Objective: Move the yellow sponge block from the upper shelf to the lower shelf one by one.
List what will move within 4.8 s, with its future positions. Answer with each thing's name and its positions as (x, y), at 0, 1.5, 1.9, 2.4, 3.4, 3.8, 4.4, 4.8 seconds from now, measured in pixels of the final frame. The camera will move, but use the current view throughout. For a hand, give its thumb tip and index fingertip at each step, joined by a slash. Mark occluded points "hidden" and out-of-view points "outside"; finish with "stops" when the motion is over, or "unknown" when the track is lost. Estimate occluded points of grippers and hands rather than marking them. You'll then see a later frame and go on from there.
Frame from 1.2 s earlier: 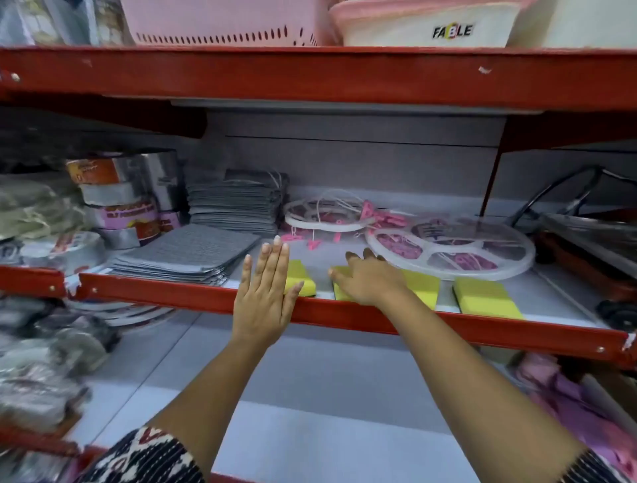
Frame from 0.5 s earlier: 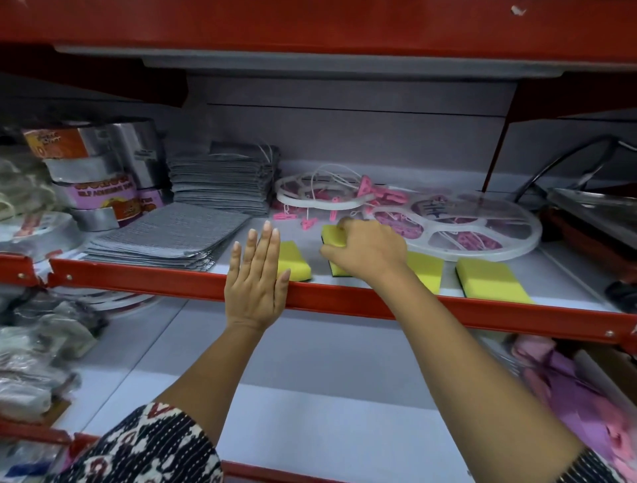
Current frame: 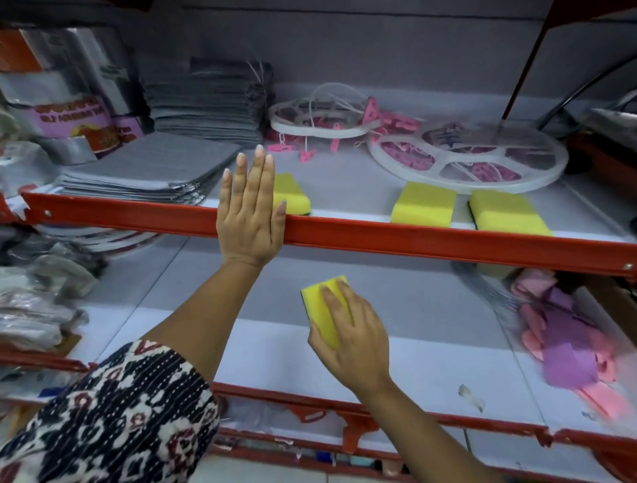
yellow sponge block: (328, 311) (337, 363) stops
yellow sponge block: (424, 205) (417, 205) (416, 179) (383, 319) (383, 365) stops
yellow sponge block: (508, 213) (508, 213) (508, 213) (508, 213) (508, 213) (503, 208) (478, 202) (429, 336)
right hand: (314, 325)/(324, 290) (385, 191)/(420, 188) (386, 178)/(405, 163) (364, 338)/(374, 303) (419, 272)/(435, 242) (463, 203)/(485, 201) (454, 213)/(470, 176) (417, 348)/(423, 323)

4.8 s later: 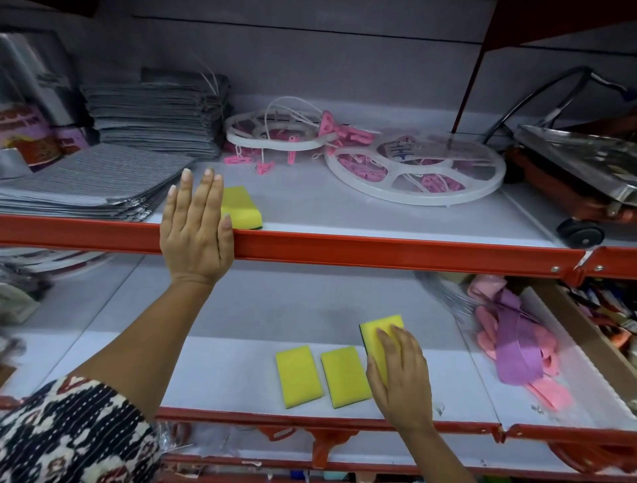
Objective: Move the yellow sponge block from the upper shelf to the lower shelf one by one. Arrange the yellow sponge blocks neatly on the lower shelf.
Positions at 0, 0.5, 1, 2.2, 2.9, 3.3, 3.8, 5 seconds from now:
yellow sponge block: (299, 375) (299, 375) (299, 375) (299, 375) (299, 375) (299, 375) (292, 370) (277, 385)
yellow sponge block: (384, 345) (386, 370) stops
yellow sponge block: (239, 208) (239, 208) (239, 208) (258, 202) (270, 323) (246, 365) (240, 366) (243, 383)
left hand: (219, 210)/(208, 172) (219, 210)/(208, 172) (221, 212)/(211, 174) (218, 207)/(208, 171) (218, 210)/(211, 174) (220, 211)/(213, 176) (231, 225)/(213, 181) (246, 396)/(250, 370)
right hand: (374, 357)/(380, 332) (378, 372)/(378, 350) (354, 292)/(375, 249) (246, 216)/(260, 207) (252, 348)/(260, 309) (226, 369)/(244, 348) (236, 348)/(252, 333) (270, 387)/(270, 361)

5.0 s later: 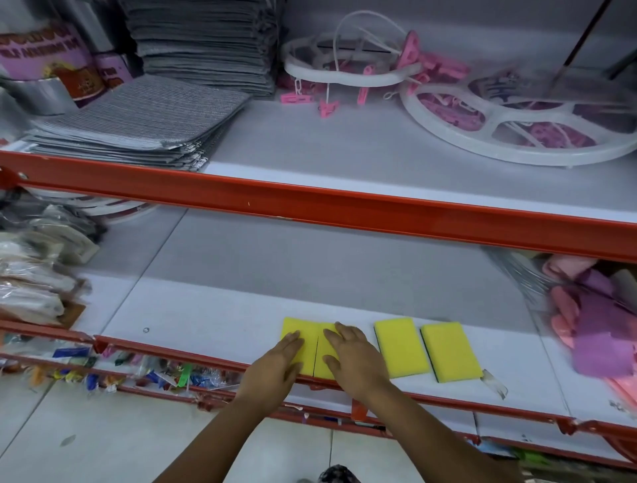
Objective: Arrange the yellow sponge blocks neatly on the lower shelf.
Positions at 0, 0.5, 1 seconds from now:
yellow sponge block: (401, 347) (399, 348) (375, 357)
left hand: (301, 358)/(304, 332) (325, 369)/(312, 327) (337, 375)/(315, 331)
right hand: (324, 352)/(323, 324) (394, 351)/(389, 317) (362, 364)/(368, 330)

